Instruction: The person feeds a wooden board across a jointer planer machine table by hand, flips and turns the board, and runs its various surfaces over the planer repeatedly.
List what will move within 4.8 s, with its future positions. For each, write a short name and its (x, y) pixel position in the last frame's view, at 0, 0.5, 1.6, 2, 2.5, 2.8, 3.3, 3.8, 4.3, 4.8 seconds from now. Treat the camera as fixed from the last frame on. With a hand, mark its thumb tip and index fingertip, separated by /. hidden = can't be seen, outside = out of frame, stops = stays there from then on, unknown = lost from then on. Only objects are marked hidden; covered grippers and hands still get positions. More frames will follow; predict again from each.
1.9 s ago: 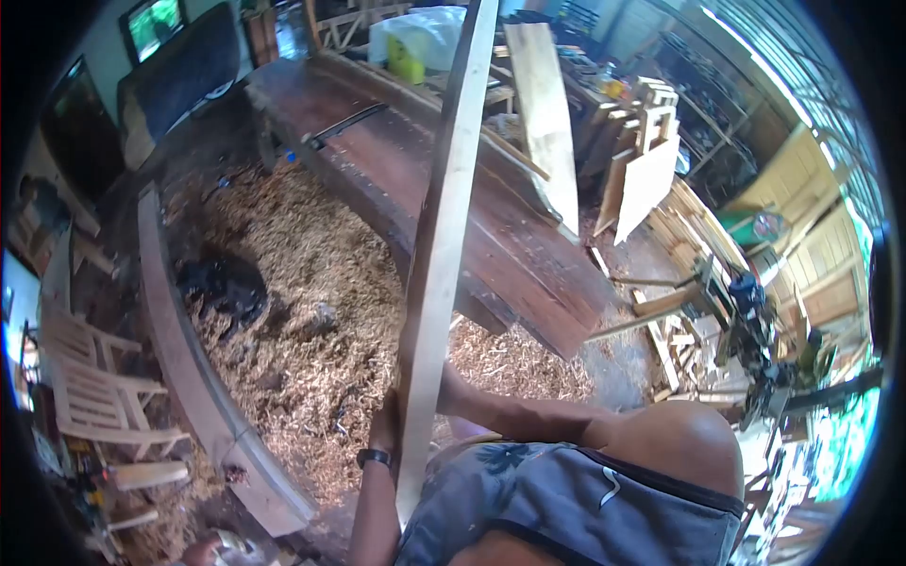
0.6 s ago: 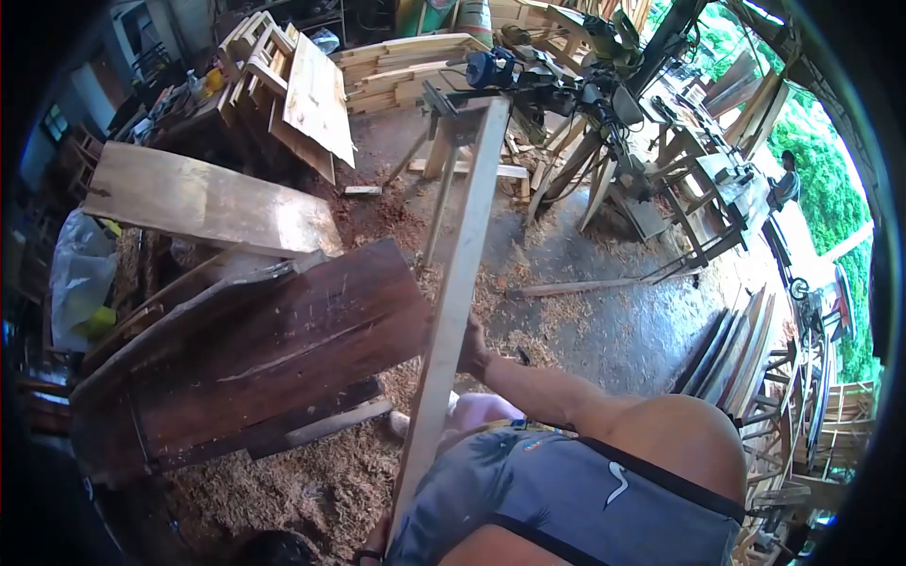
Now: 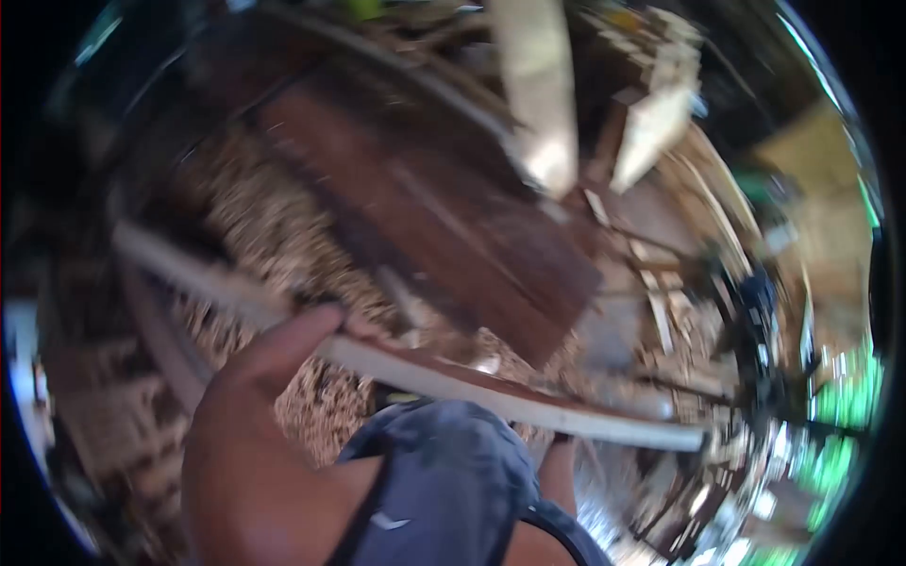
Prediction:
long pale wooden board with dark patch: (418, 374) (486, 342) (496, 319) (499, 309) (479, 276) (490, 277) (549, 333) (559, 344) (558, 346) (529, 318)
left hand: (374, 316)/(363, 304) (511, 327)/(487, 314) (564, 348)/(558, 317) (558, 314)/(543, 286) (509, 270)/(476, 246) (516, 277)/(480, 255) (580, 341)/(551, 326) (603, 358)/(569, 349) (600, 357)/(565, 348) (594, 343)/(556, 331)

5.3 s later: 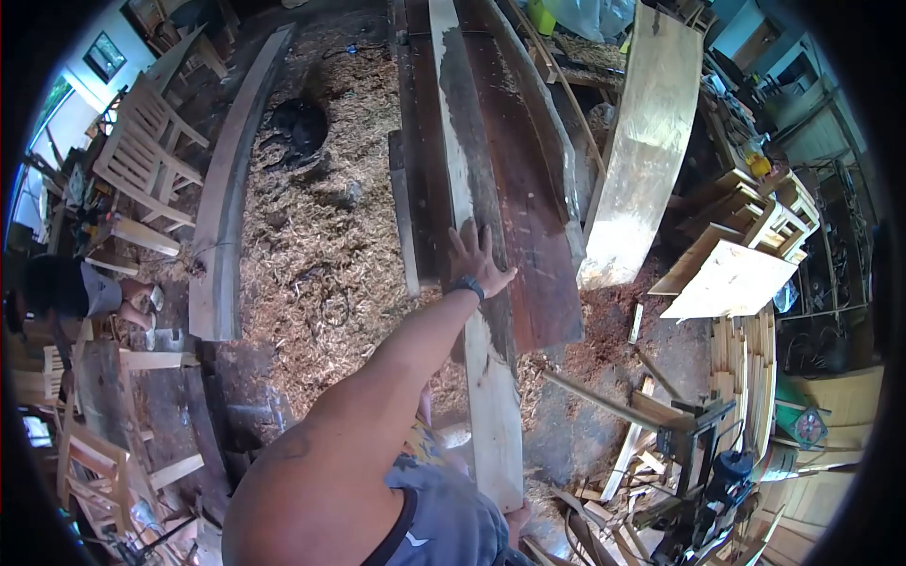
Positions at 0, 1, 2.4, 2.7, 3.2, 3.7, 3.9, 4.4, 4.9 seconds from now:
long pale wooden board with dark patch: (474, 195) (474, 113) (455, 56) (449, 32) (430, 2) (428, 20) (437, 45) (465, 192) (477, 302)
left hand: (513, 272)/(484, 225) (504, 181)/(482, 143) (482, 94)/(463, 77) (421, 133)/(401, 121) (418, 134)/(403, 138) (417, 141)/(406, 127) (464, 165)/(453, 137) (448, 330)/(513, 326) (470, 475)/(523, 487)
right hand: (527, 497)/(513, 484) (516, 426)/(504, 419) (461, 272)/(486, 236) (454, 190)/(479, 162) (438, 102)/(468, 76) (429, 161)/(467, 130) (441, 227)/(476, 196) (454, 484)/(489, 456) outside/(510, 560)

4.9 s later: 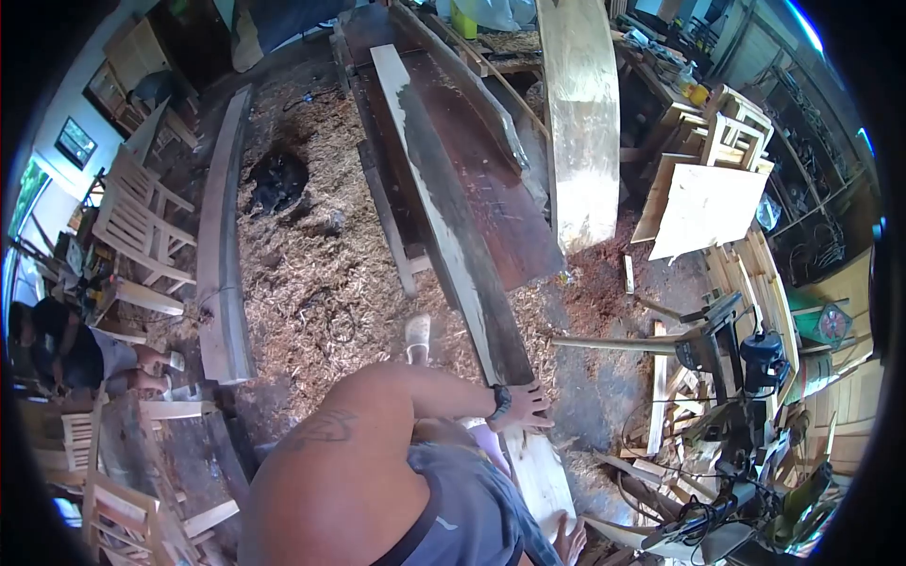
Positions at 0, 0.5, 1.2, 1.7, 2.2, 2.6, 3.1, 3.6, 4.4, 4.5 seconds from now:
long pale wooden board with dark patch: (460, 255) (465, 259) (435, 190) (426, 146) (417, 118) (408, 85) (390, 55) (363, 34) (377, 63) (386, 77)
left hand: (497, 424)/(552, 420) (500, 425)/(553, 419) (470, 335)/(522, 322) (471, 290)/(509, 277) (442, 242)/(489, 224) (421, 188)/(464, 169) (394, 131)/(389, 109) (387, 178)/(371, 161) (412, 163)/(391, 171) (436, 179)/(425, 194)
right hand: (540, 536)/(566, 513) (562, 534)/(576, 516) (523, 481)/(549, 446) (520, 450)/(544, 402) (502, 397)/(526, 344) (466, 315)/(486, 270) (425, 171)/(437, 149) (387, 110)/(404, 86) (425, 202)/(441, 166) (432, 234)/(451, 196)

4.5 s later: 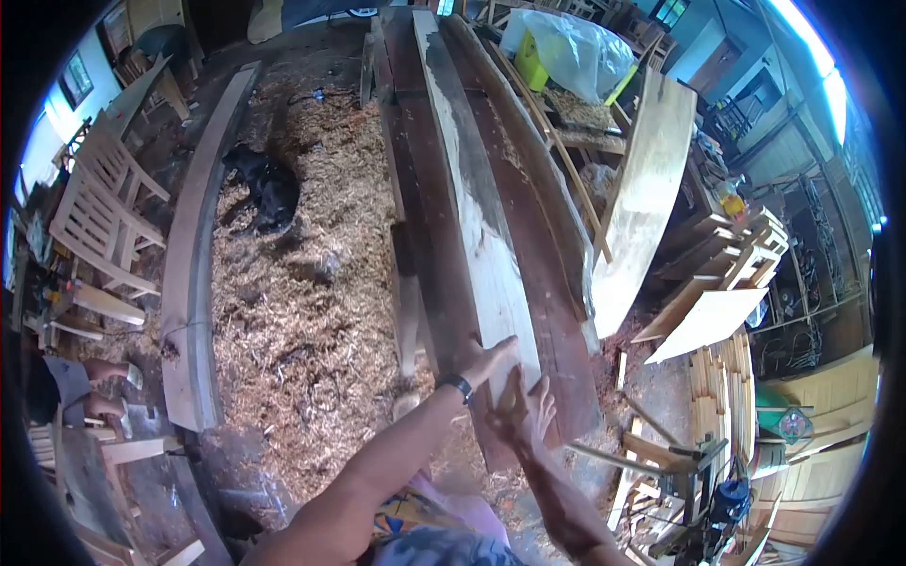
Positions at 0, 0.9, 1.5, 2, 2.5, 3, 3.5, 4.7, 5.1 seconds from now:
long pale wooden board with dark patch: (464, 156) (527, 400) (517, 394) (514, 320) (486, 219) (480, 165) (479, 159) (473, 131) (457, 96)
left hand: (507, 339)/(481, 338) (570, 520)/(569, 498) (566, 482)/(543, 449) (555, 403)/(528, 361) unknown
right hand: (491, 408)/(522, 367) outside outside outside/(542, 563) (554, 524)/(539, 516) (553, 467)/(537, 460) (531, 465)/(541, 463) (501, 372)/(529, 324) (479, 244)/(501, 205)

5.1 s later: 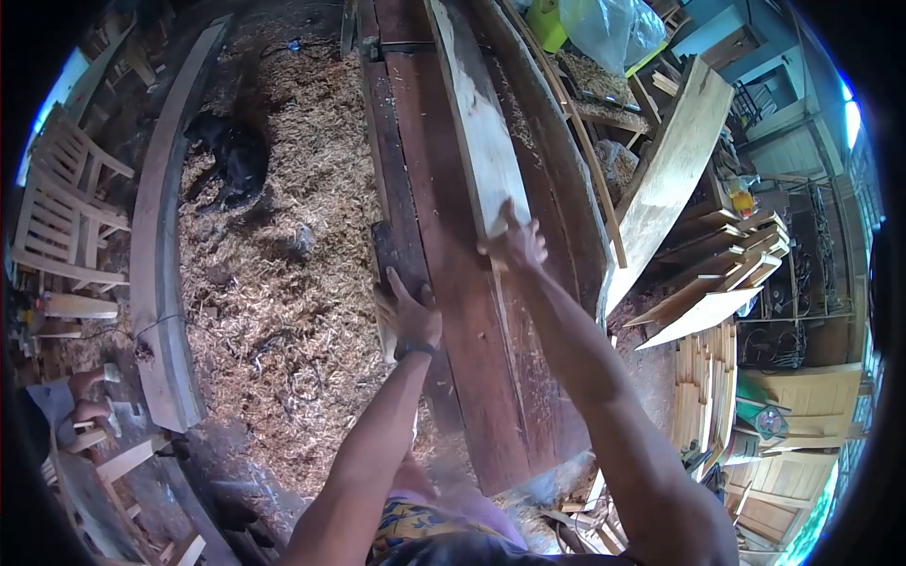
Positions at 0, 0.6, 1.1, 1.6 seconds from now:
long pale wooden board with dark patch: (464, 57) (432, 14) (442, 30) (490, 161)
left hand: (426, 287)/(385, 268) (425, 288)/(386, 268) (426, 285)/(386, 267) (509, 306)/(472, 261)
right hand: (483, 251)/(511, 201) (435, 141)/(473, 106) (454, 198)/(485, 152) (485, 423)/(518, 377)

